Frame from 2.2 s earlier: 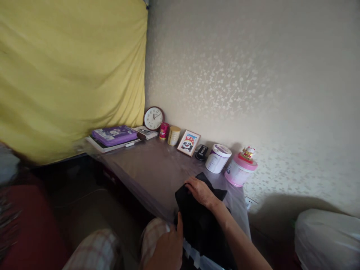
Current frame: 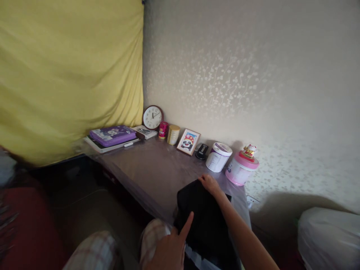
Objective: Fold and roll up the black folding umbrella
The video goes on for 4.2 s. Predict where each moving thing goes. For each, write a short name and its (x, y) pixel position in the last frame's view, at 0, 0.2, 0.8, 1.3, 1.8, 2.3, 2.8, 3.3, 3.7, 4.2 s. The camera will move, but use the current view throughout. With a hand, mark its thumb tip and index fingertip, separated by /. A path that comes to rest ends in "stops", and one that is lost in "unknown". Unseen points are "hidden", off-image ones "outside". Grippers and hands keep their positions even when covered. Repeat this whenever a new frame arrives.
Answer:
left hand: (180, 248)/(190, 214) (180, 247)/(192, 217) (181, 246)/(186, 214) (180, 244)/(186, 214) (181, 244)/(185, 214) (180, 244)/(185, 218) (180, 242)/(184, 210) (175, 246)/(192, 220) (178, 243)/(184, 217) (179, 244)/(185, 218)
right hand: (200, 178)/(200, 181) (200, 179)/(200, 181) (199, 183)/(198, 186) (239, 209)/(231, 200) (228, 210)/(221, 208) (196, 188)/(192, 187) (192, 189)/(189, 188) (190, 189)/(188, 189) (195, 203)/(190, 202) (199, 190)/(195, 186)

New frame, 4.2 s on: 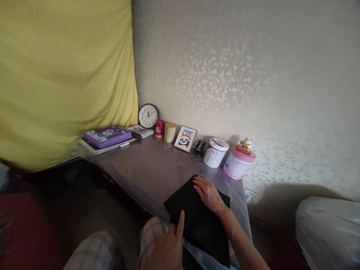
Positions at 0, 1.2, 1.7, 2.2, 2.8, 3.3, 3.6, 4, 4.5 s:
black folding umbrella: (199, 218) (200, 216) (197, 215) (195, 212) stops
left hand: (178, 239)/(183, 214) (180, 234)/(181, 211) (179, 231)/(179, 209) (179, 230)/(178, 212) (176, 233)/(188, 209) (177, 236)/(185, 209) (177, 234)/(184, 208) (178, 231)/(182, 207) (179, 229)/(181, 206)
right hand: (196, 186)/(192, 182) (227, 220)/(219, 216) (202, 185)/(199, 182) (187, 182)/(183, 181) (185, 182)/(181, 183) (185, 192)/(180, 191) (189, 194)/(185, 191) (190, 188)/(186, 185) (208, 186)/(204, 183)

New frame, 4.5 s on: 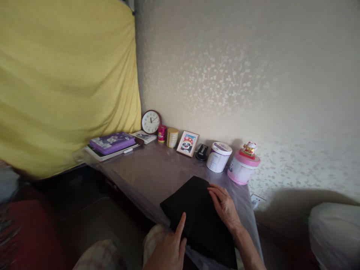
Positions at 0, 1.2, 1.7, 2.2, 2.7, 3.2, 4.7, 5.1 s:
black folding umbrella: (199, 220) (201, 216) (201, 217) (196, 217) (196, 215) (196, 215) (197, 211) (198, 213)
left hand: (182, 239)/(184, 213) (183, 240)/(183, 215) (184, 240)/(183, 215) (184, 240)/(183, 221) (180, 247)/(185, 214) (180, 245)/(188, 215) (182, 243)/(183, 214) (182, 242)/(183, 214)
right hand: (212, 192)/(207, 189) (228, 207)/(228, 200) (220, 196)/(219, 189) (195, 181)/(200, 177) (190, 183)/(198, 178) (190, 185)/(190, 180) unknown

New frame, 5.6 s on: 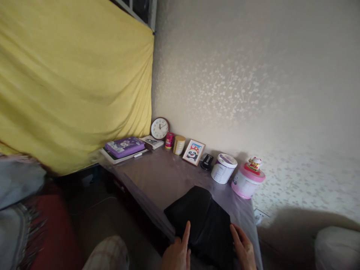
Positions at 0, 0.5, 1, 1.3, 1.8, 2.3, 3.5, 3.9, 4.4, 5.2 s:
black folding umbrella: (201, 226) (201, 226) (200, 225) (199, 223) (199, 224) (198, 224) (195, 223) (195, 222) (194, 222) (197, 223)
right hand: (231, 226)/(229, 225) (230, 224)/(228, 221) (226, 221)/(223, 222) (225, 212)/(224, 211) (223, 207)/(223, 211) (205, 189)/(207, 187) unknown

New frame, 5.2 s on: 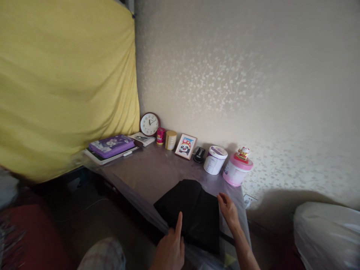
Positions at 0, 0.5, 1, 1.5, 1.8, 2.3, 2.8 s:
right hand: (218, 196)/(217, 194) (216, 209)/(216, 207) (214, 206)/(214, 206) (206, 188)/(206, 185) (192, 184)/(195, 180) (188, 187)/(192, 181) (186, 204)/(182, 203)

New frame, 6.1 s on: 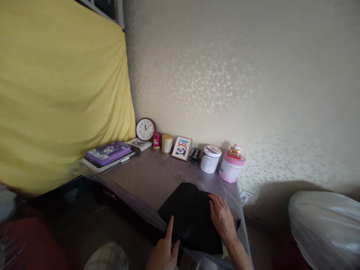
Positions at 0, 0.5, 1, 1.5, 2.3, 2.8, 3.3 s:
left hand: (176, 239)/(171, 217) (176, 240)/(171, 218) (177, 240)/(172, 218) (176, 240)/(172, 217) (175, 240)/(172, 223) (175, 241)/(178, 218) (175, 242)/(175, 218)
right hand: (212, 203)/(208, 197) (200, 222)/(191, 219) (211, 216)/(214, 215) (207, 200)/(209, 207) (178, 188)/(182, 193) (178, 188)/(179, 193) (184, 199)/(181, 195)

